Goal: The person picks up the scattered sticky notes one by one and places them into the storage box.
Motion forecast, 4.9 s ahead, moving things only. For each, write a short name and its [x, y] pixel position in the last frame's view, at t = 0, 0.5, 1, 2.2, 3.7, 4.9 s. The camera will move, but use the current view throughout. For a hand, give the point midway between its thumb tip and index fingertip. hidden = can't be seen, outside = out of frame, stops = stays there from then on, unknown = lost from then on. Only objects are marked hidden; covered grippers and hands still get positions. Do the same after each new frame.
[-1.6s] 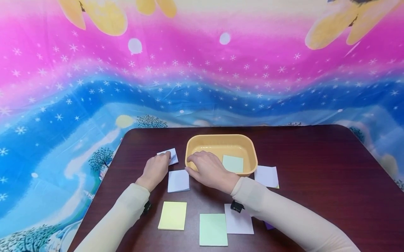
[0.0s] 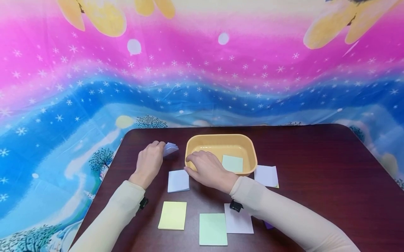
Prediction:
pale lavender sticky note pad: [169, 148] [169, 148] [170, 145] [174, 141] [183, 140] [193, 140]
left hand: [165, 148] [166, 148] [165, 144] [169, 140] [177, 138] [188, 139]
right hand: [188, 165] [187, 164] [186, 164] [187, 161] [195, 157] [202, 155]

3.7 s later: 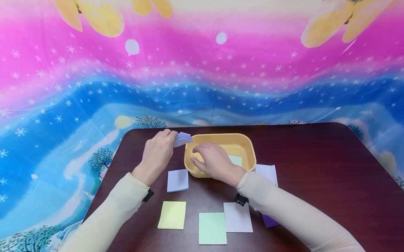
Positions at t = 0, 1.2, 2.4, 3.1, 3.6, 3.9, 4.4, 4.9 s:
pale lavender sticky note pad: [182, 139] [192, 140] [198, 148] [199, 156] [200, 157] [201, 157] [201, 157] [204, 163]
left hand: [176, 138] [187, 139] [195, 147] [198, 153] [201, 152] [203, 150] [204, 148] [209, 151]
right hand: [194, 156] [201, 154] [206, 153] stops

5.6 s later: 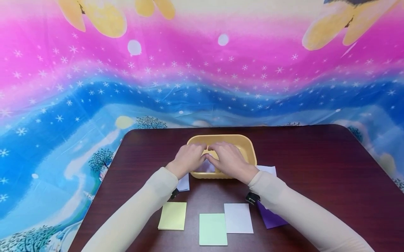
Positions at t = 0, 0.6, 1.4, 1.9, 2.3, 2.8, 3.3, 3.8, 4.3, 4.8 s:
left hand: [209, 153] [208, 153] [213, 155] [216, 155] [218, 156] [223, 159] [227, 162] [231, 164] [235, 164] [241, 165]
right hand: [209, 153] [212, 155] [219, 154] [223, 156] [226, 157] [232, 158] [239, 156] [245, 155] [253, 153] [260, 155]

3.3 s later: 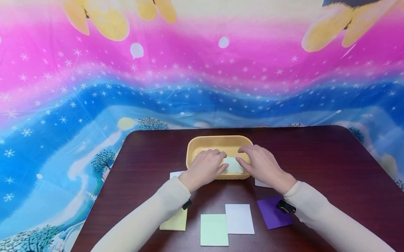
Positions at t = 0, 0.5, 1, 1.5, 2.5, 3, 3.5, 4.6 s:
left hand: [228, 162] [231, 165] [236, 165] [241, 166] [246, 169] [249, 173] [250, 175] [251, 177]
right hand: [240, 157] [246, 156] [253, 154] [261, 155] [265, 172] [267, 175] [267, 177] [268, 173]

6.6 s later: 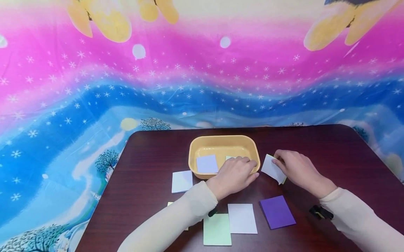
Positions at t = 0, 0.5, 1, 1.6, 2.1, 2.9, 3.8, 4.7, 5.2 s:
white sticky note pad with yellow-green backing: [274, 169] [275, 166] [275, 162] [273, 159] [271, 159] [265, 159] [260, 158] [252, 154] [247, 152]
left hand: [258, 172] [258, 171] [258, 165] [255, 163] [252, 162] [248, 160] [244, 157] [239, 155] [236, 155]
right hand: [276, 163] [277, 158] [277, 156] [276, 152] [274, 152] [268, 153] [263, 150] [256, 147] [251, 145]

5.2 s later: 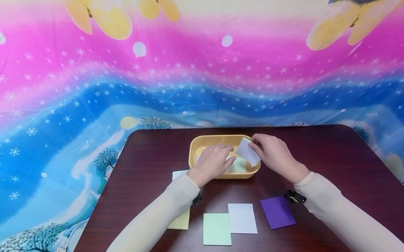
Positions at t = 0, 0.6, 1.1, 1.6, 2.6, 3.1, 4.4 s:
white sticky note pad with yellow-green backing: [248, 152] [244, 153] [239, 156] [236, 158] [231, 161] stops
left hand: [236, 154] [234, 154] [231, 153] [228, 153] [224, 155] stops
right hand: [252, 145] [247, 147] [242, 149] [238, 150] [233, 156] stops

